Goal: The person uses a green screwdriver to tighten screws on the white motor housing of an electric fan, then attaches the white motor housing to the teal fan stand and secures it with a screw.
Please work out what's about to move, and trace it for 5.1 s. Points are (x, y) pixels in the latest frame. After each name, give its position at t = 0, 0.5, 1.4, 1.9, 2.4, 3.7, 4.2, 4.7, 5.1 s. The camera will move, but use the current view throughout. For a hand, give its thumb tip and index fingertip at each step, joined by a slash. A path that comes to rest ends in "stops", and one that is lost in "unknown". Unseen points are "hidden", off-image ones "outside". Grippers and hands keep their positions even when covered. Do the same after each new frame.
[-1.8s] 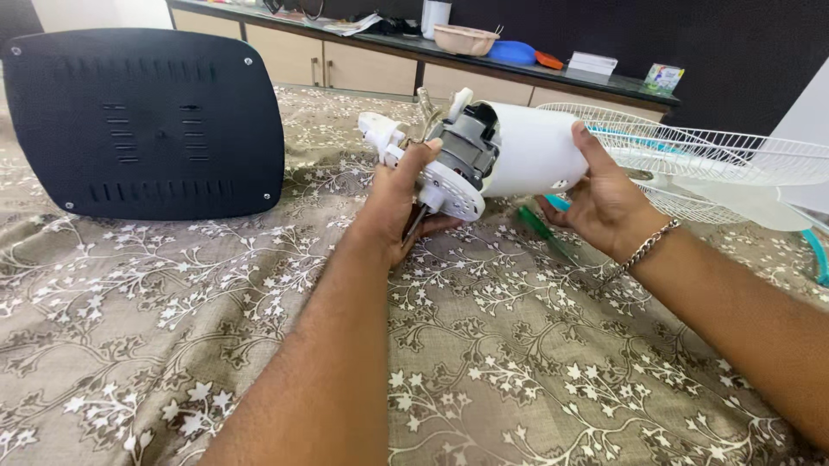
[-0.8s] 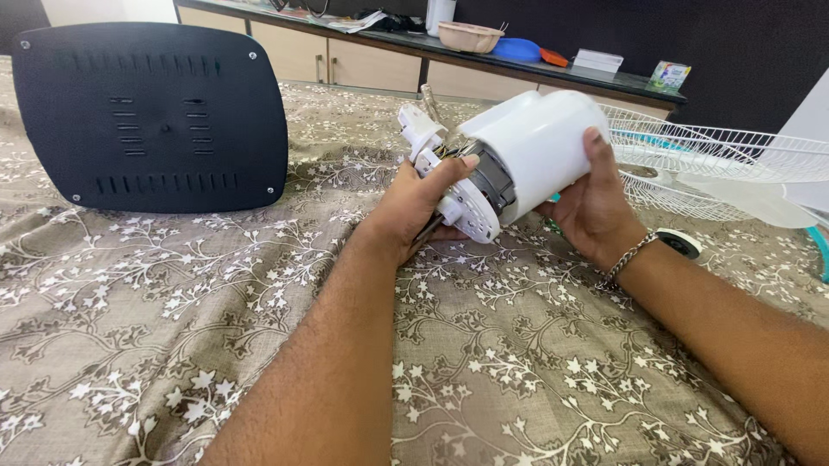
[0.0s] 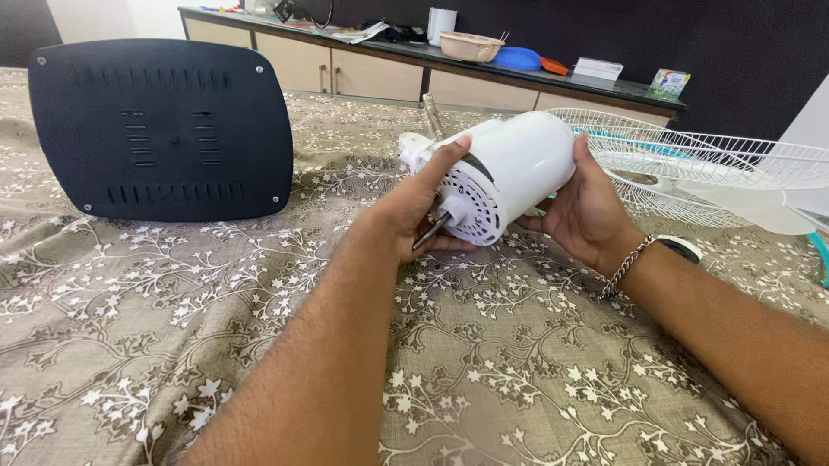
white fan motor housing: (506, 173) (501, 175) (500, 185) (507, 178) (522, 152) (499, 196) (489, 203) (499, 174) (492, 190)
left hand: (465, 137)/(481, 183) (460, 132)/(478, 184) (469, 144)/(479, 188) (475, 126)/(492, 178) (466, 89)/(473, 159) (488, 166)/(447, 123) (539, 179)/(484, 105) (545, 145)/(501, 86) (533, 167)/(483, 111)
right hand: (584, 133)/(524, 140) (569, 136)/(524, 145) (569, 152)/(522, 156) (547, 177)/(567, 127) (501, 225)/(553, 142) (514, 222)/(521, 171) (502, 241)/(523, 166) (502, 208)/(540, 143) (484, 231)/(521, 160)

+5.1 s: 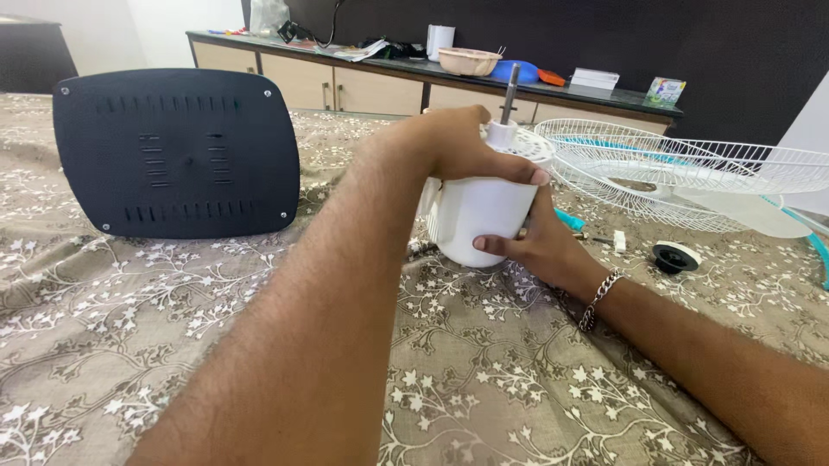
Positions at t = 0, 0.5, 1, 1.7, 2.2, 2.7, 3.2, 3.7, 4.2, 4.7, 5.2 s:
white fan motor housing: (487, 202) (482, 197) (485, 204) (490, 185) (486, 196) (476, 198) (471, 199) (474, 200) (486, 194) (482, 194) (469, 205)
left hand: (524, 179)/(476, 127) (473, 179)/(437, 139) (496, 200)/(461, 117) (506, 179)/(481, 93) (511, 187)/(471, 119) (501, 182)/(481, 107) (499, 196)/(470, 128) (532, 169)/(482, 158) (548, 162)/(496, 147) (533, 156)/(477, 119) (506, 133)/(467, 111)
right hand: (481, 241)/(515, 172) (476, 239)/(507, 187) (474, 252)/(506, 179) (486, 229)/(526, 162) (483, 226)/(510, 176) (502, 217)/(518, 168) (498, 225)/(528, 172) (470, 243)/(503, 185) (494, 220)/(539, 155) (498, 227)/(543, 136) (485, 227)/(521, 144)

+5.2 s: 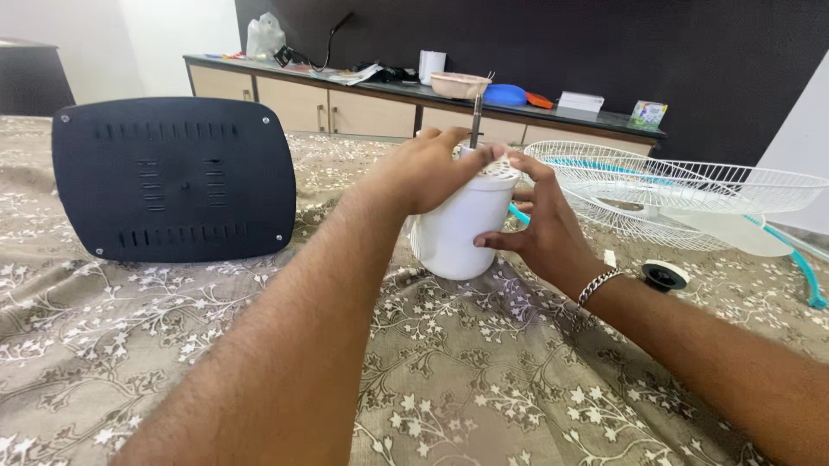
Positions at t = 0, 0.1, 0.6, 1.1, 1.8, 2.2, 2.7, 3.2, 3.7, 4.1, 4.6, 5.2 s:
white fan motor housing: (461, 219) (462, 215) (464, 210) (465, 210) (469, 209) (468, 207) (474, 208) (475, 211) (473, 208) (466, 210) (463, 214) (456, 200)
left hand: (496, 150)/(459, 127) (492, 137)/(459, 124) (464, 162)/(438, 143) (462, 161)/(432, 144) (442, 150)/(442, 138) (435, 156)/(439, 144) (449, 179)/(451, 135) (462, 180)/(455, 150) (461, 144)/(444, 141) (456, 161)/(427, 145) (509, 189)/(452, 166) (488, 192)/(455, 128)
right hand: (477, 240)/(511, 160) (477, 242)/(512, 163) (475, 246)/(521, 165) (474, 246)/(518, 165) (478, 241)/(523, 162) (475, 238)/(520, 165) (481, 226)/(529, 167) (492, 176)/(512, 171) (485, 204)/(510, 170) (460, 232)/(502, 165) (495, 225)/(527, 182) (527, 197)/(517, 200)

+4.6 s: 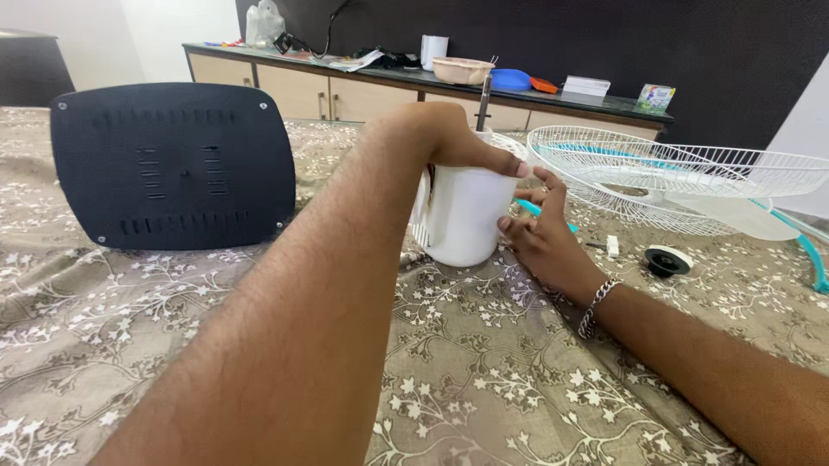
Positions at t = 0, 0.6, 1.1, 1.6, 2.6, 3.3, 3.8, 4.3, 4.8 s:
white fan motor housing: (469, 205) (461, 190) (463, 193) (481, 179) (464, 203) stops
teal fan stand with black underside: (177, 167) (177, 167) (177, 167) (177, 167) (177, 167) (214, 178) (232, 172) (239, 185) (255, 186)
left hand: (516, 178)/(457, 156) (494, 182)/(461, 118) (478, 206)/(466, 114) (491, 225)/(510, 143) (376, 151)/(344, 98) (282, 85)/(227, 105) (174, 111)/(128, 63) (364, 205)/(387, 166) (352, 269)/(389, 201)
right hand: (501, 215)/(534, 172) (534, 186)/(523, 191) (536, 188)/(522, 196) (520, 195)/(514, 176) (518, 201)/(504, 183) (517, 201)/(502, 178) (524, 196)/(502, 181) (517, 199)/(503, 179) (511, 228)/(517, 178)

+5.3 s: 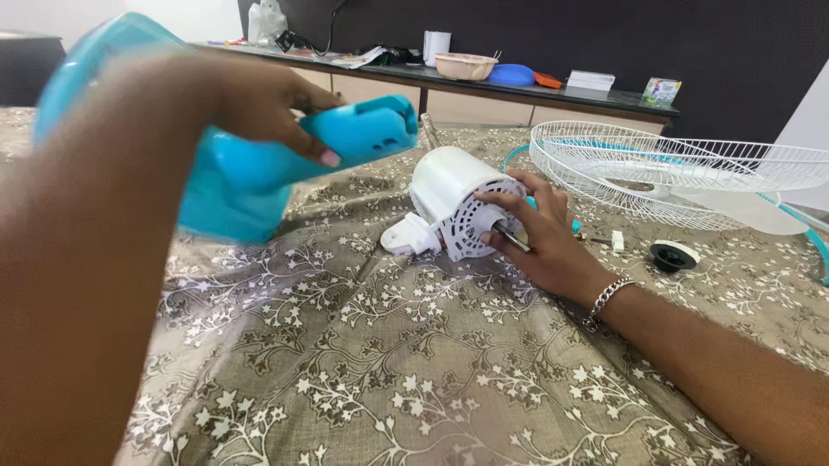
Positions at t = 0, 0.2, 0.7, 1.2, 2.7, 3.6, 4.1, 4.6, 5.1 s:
white fan motor housing: (465, 201) (465, 201) (465, 201) (465, 201) (468, 198) (506, 196) (513, 199) (520, 189) (536, 182)
teal fan stand with black underside: (214, 149) (222, 186) (252, 169) (249, 154) (260, 185) (260, 185) (260, 185) (266, 187) (222, 168)
left hand: (333, 172)/(350, 106) (326, 172)/(331, 129) (372, 178)/(363, 152) (391, 198)/(366, 144) (479, 258)/(504, 148) (497, 180)/(479, 78) (484, 81)/(426, 40) (363, 204)/(339, 233) (345, 166)/(353, 165)
right hand: (487, 241)/(480, 201) (487, 239)/(482, 200) (485, 251)/(471, 220) (483, 245)/(472, 213) (492, 228)/(520, 170) (504, 250)/(541, 156) (508, 230)/(546, 152) (509, 221)/(561, 146) (535, 200)/(562, 151)

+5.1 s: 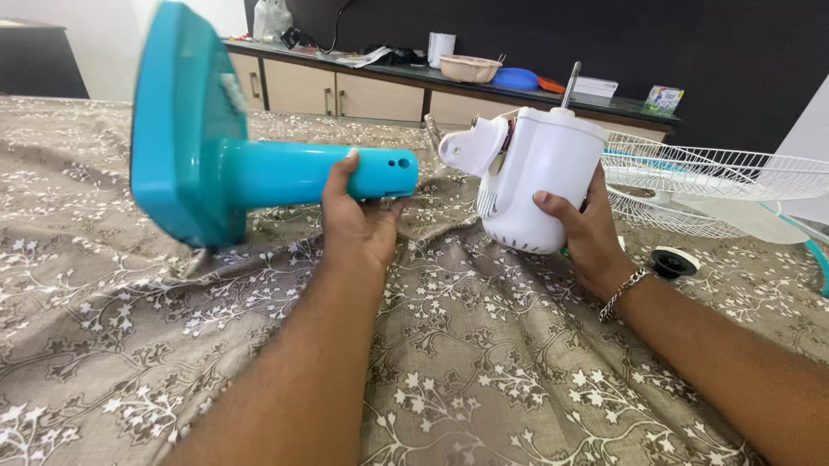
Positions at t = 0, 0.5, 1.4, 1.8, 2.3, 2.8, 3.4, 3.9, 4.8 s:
white fan motor housing: (541, 181) (522, 194) (512, 192) (501, 187) (500, 195) (496, 204) stops
teal fan stand with black underside: (227, 158) (225, 161) (259, 164) (253, 162) (250, 164) (251, 161) (262, 163) (251, 159) (266, 153)
left hand: (351, 159)/(358, 160) (360, 172)/(370, 152) (398, 177)/(395, 176) (390, 176)/(396, 185) (390, 189)/(395, 192) (389, 195)/(393, 198) (388, 177)/(375, 190) (368, 155)/(372, 180) (386, 176)/(391, 184)
right hand: (540, 199)/(568, 151) (524, 217)/(556, 153) (511, 209)/(548, 146) (519, 190)/(545, 154) (535, 175)/(529, 166) (528, 196)/(530, 188) (522, 194)/(535, 168) (520, 193)/(531, 172) (519, 193)/(528, 177)

